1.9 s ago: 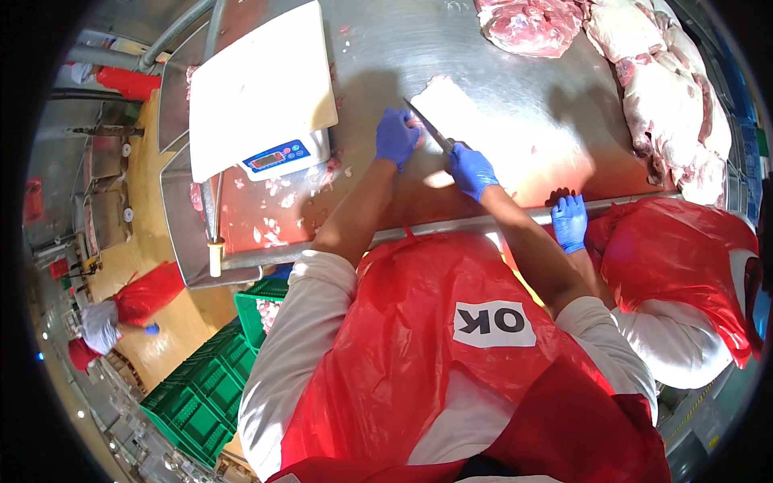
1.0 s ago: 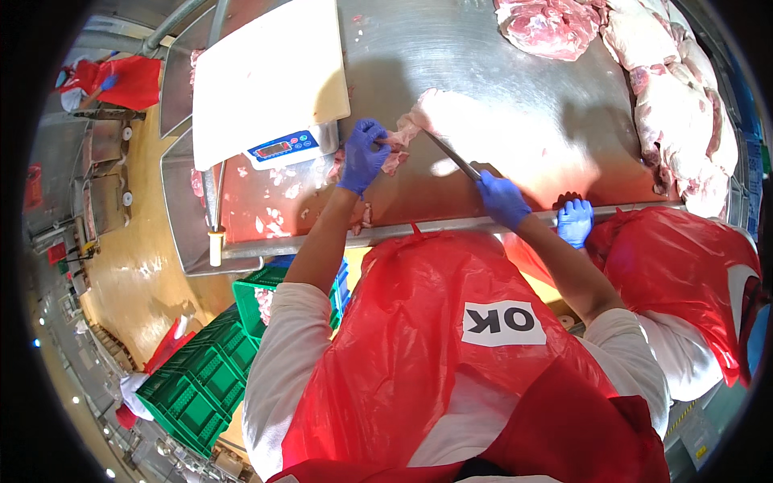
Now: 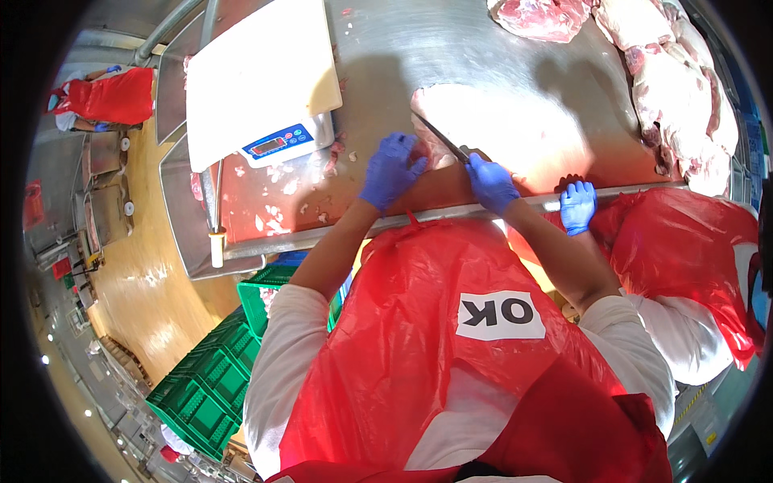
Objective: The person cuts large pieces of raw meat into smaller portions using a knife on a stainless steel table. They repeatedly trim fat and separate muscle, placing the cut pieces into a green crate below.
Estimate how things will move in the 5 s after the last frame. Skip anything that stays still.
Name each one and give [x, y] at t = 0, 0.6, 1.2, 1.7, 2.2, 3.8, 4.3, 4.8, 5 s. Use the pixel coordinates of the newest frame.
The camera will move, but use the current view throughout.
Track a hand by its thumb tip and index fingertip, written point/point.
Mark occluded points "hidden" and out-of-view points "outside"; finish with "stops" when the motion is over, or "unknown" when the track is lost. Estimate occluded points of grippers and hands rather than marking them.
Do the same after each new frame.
long black-handled knife: [457, 152] [430, 153] [427, 141] [467, 171] [475, 145] [499, 149] [504, 135] [498, 111] [515, 147]
small pale fatty piece of meat: [451, 124] [451, 124] [451, 124] [451, 124] [447, 99] [441, 131] [441, 131] [441, 131] [457, 127]
small fat and meat trimmings: [414, 157] [416, 160] [421, 150] [418, 150] [392, 164] [406, 171] [298, 254] hidden hidden
left hand: [422, 159]/[413, 152] [417, 159]/[407, 162] [424, 152]/[417, 151] [414, 148]/[411, 145] [454, 75]/[447, 65] [406, 170]/[398, 168] [305, 265]/[297, 251] [405, 165]/[415, 139] [438, 118]/[453, 103]
right hand: [470, 168]/[475, 169] [445, 163]/[446, 159] [435, 160]/[437, 158] [485, 187]/[485, 183] [458, 126]/[457, 138] [500, 157]/[499, 171] [498, 141]/[500, 150] [496, 115]/[492, 126] [514, 155]/[510, 166]

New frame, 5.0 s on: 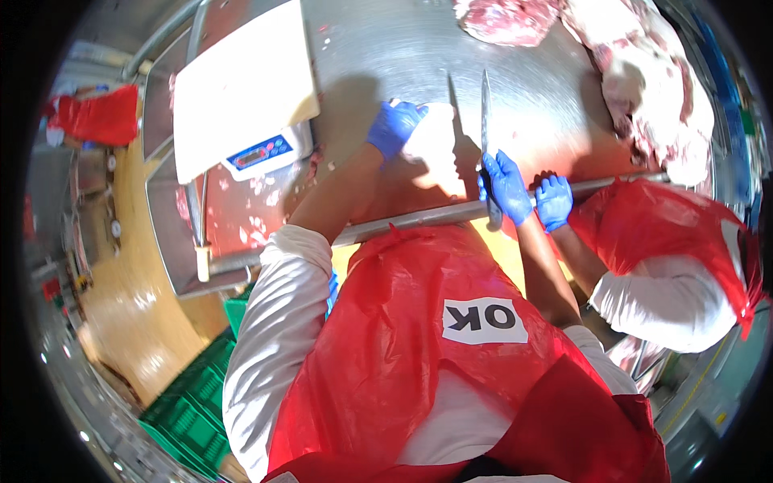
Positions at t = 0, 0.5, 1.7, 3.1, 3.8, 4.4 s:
long black-handled knife: [486, 147] [508, 182] [482, 147] [500, 286] [491, 233] [541, 213]
small pale fatty piece of meat: [430, 133] [408, 116] [384, 152] hidden hidden hidden
left hand: [412, 126]/[426, 111] [403, 102]/[416, 108] [367, 143]/[373, 137] [358, 298]/[354, 284] [411, 251]/[416, 246] [545, 139]/[540, 133]
right hand: [485, 155]/[482, 166] [504, 186]/[498, 195] [481, 155]/[477, 165] [495, 292]/[488, 298] [488, 237]/[484, 251] [536, 224]/[528, 229]

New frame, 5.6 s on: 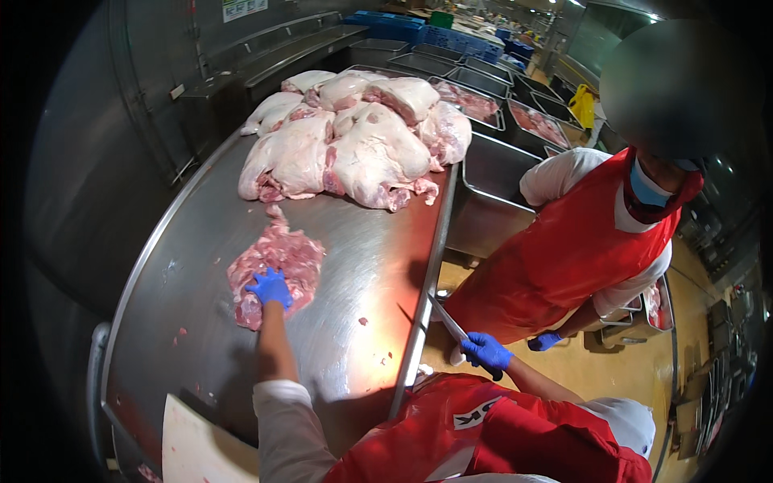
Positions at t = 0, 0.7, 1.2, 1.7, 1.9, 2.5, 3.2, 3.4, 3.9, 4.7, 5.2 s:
long black-handled knife: [459, 333] [406, 308] [417, 299] [432, 290] [434, 287] [420, 301] [421, 306] [422, 307] [416, 306] [408, 308] [391, 311]
large red cut of meat: [277, 275] [348, 342] [347, 357] [347, 357] [347, 357] [347, 357] [347, 357] [347, 357] [347, 357] [347, 357] [332, 356]
left hand: [285, 297]/[277, 271] [316, 326]/[314, 311] [641, 364]/[649, 348] [634, 375]/[645, 361] [637, 384]/[650, 369] [645, 409]/[660, 394] [643, 405]/[656, 392] [639, 404]/[652, 390] [639, 405]/[653, 391] [333, 379]/[324, 371] [334, 394]/[304, 393]
right hand: [462, 343]/[463, 351] [410, 318]/[410, 322] [418, 312]/[417, 315] [436, 302]/[434, 305] [436, 297]/[434, 302] [424, 312]/[423, 317] [424, 315]/[423, 321] [425, 316]/[427, 323] [422, 318]/[422, 323] [413, 314]/[410, 320] [396, 317]/[398, 323]

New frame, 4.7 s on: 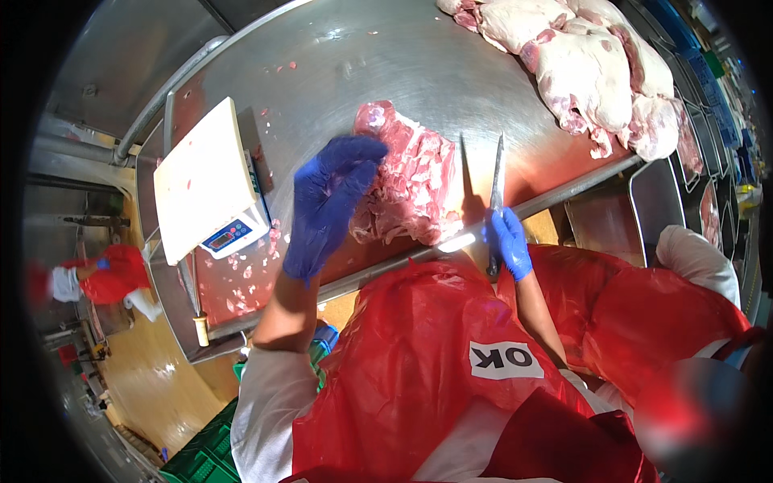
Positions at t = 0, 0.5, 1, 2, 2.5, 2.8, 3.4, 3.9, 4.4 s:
long black-handled knife: [496, 204] [481, 191] [447, 150] [483, 216] [444, 206] [438, 200] [405, 161] [410, 195] hidden
large red cut of meat: [405, 178] [398, 174] [404, 165] [409, 176] [411, 187] [404, 195] [408, 196] [414, 192] [402, 186]
left hand: [371, 168]/[372, 155] [363, 202]/[341, 178] [383, 181]/[379, 142] [375, 151]/[354, 123] [393, 145]/[379, 148] [385, 162]/[391, 166] [387, 167]/[377, 171] [383, 171]/[375, 172] [366, 175]/[361, 174]
right hand: [494, 213]/[487, 215] [480, 200]/[475, 207] [446, 154]/[450, 153] [476, 227]/[474, 232] [441, 219]/[448, 218] [437, 212]/[444, 211] [408, 174]/[412, 168] [417, 213]/[420, 203] [397, 218]/[400, 213]

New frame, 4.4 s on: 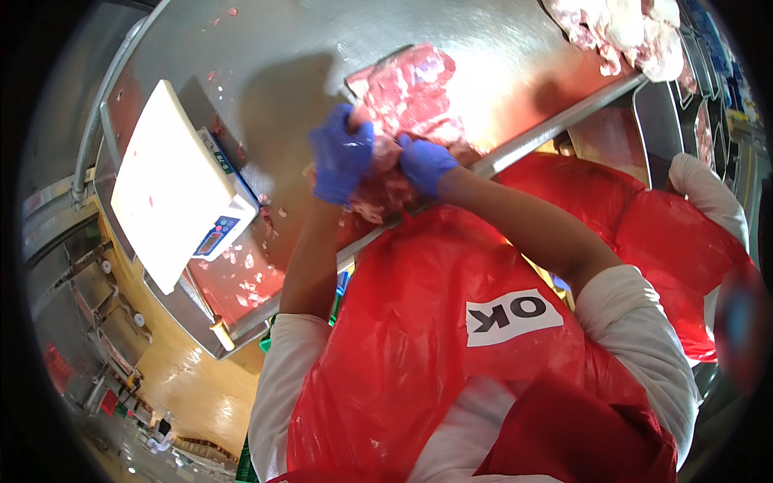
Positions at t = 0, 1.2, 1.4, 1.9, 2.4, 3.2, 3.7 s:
long black-handled knife: hidden hidden [406, 138] [426, 135] [407, 125] [408, 124] [414, 175]
large red cut of meat: [402, 121] [334, 80] stops
pink slab of meat: hidden [357, 161] [350, 177] [228, 144] [317, 137] [97, 192] [149, 213]
left hand: [362, 121]/[355, 120] [334, 152]/[322, 140] [301, 180]/[294, 159] [150, 135]/[133, 92] [263, 144]/[257, 135] [57, 231]/[50, 206] [135, 265]/[137, 258]
right hand: [405, 160]/[406, 152] [389, 146]/[392, 143] [420, 150]/[424, 152] [435, 150]/[436, 145] [414, 139]/[417, 137] [414, 136]/[418, 139] [411, 187]/[413, 193]

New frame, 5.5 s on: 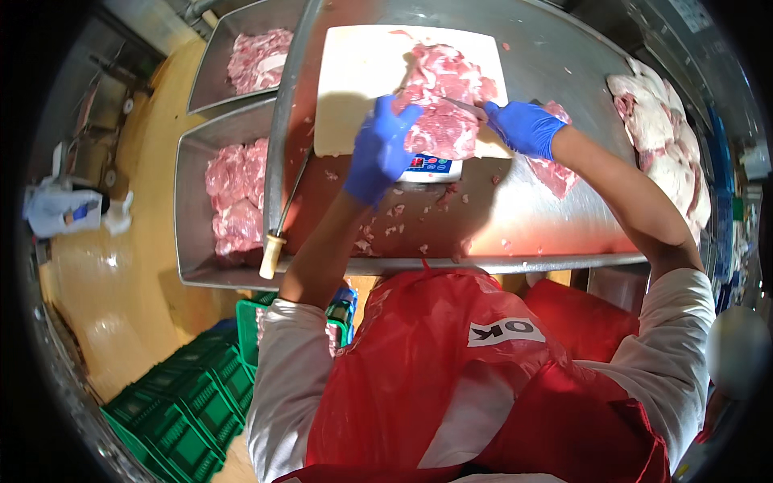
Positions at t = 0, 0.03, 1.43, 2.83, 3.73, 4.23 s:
long black-handled knife: [479, 112] [475, 110] [510, 186] [556, 218] [568, 196] [570, 199]
large red cut of meat: [554, 163] [554, 163] [554, 163] [554, 163] [526, 133] [535, 173]
pink slab of meat: [441, 94] [443, 91] [446, 91] [453, 79] hidden hidden
left hand: [416, 143]/[415, 110] [420, 143]/[420, 111] outside [441, 83]/[440, 73] [523, 79]/[512, 77] [549, 152]/[541, 129]
right hand: [481, 120]/[481, 114] [486, 122]/[487, 116] [510, 202]/[508, 210] [554, 222]/[546, 230] [569, 194]/[564, 195] [571, 200]/[566, 196]

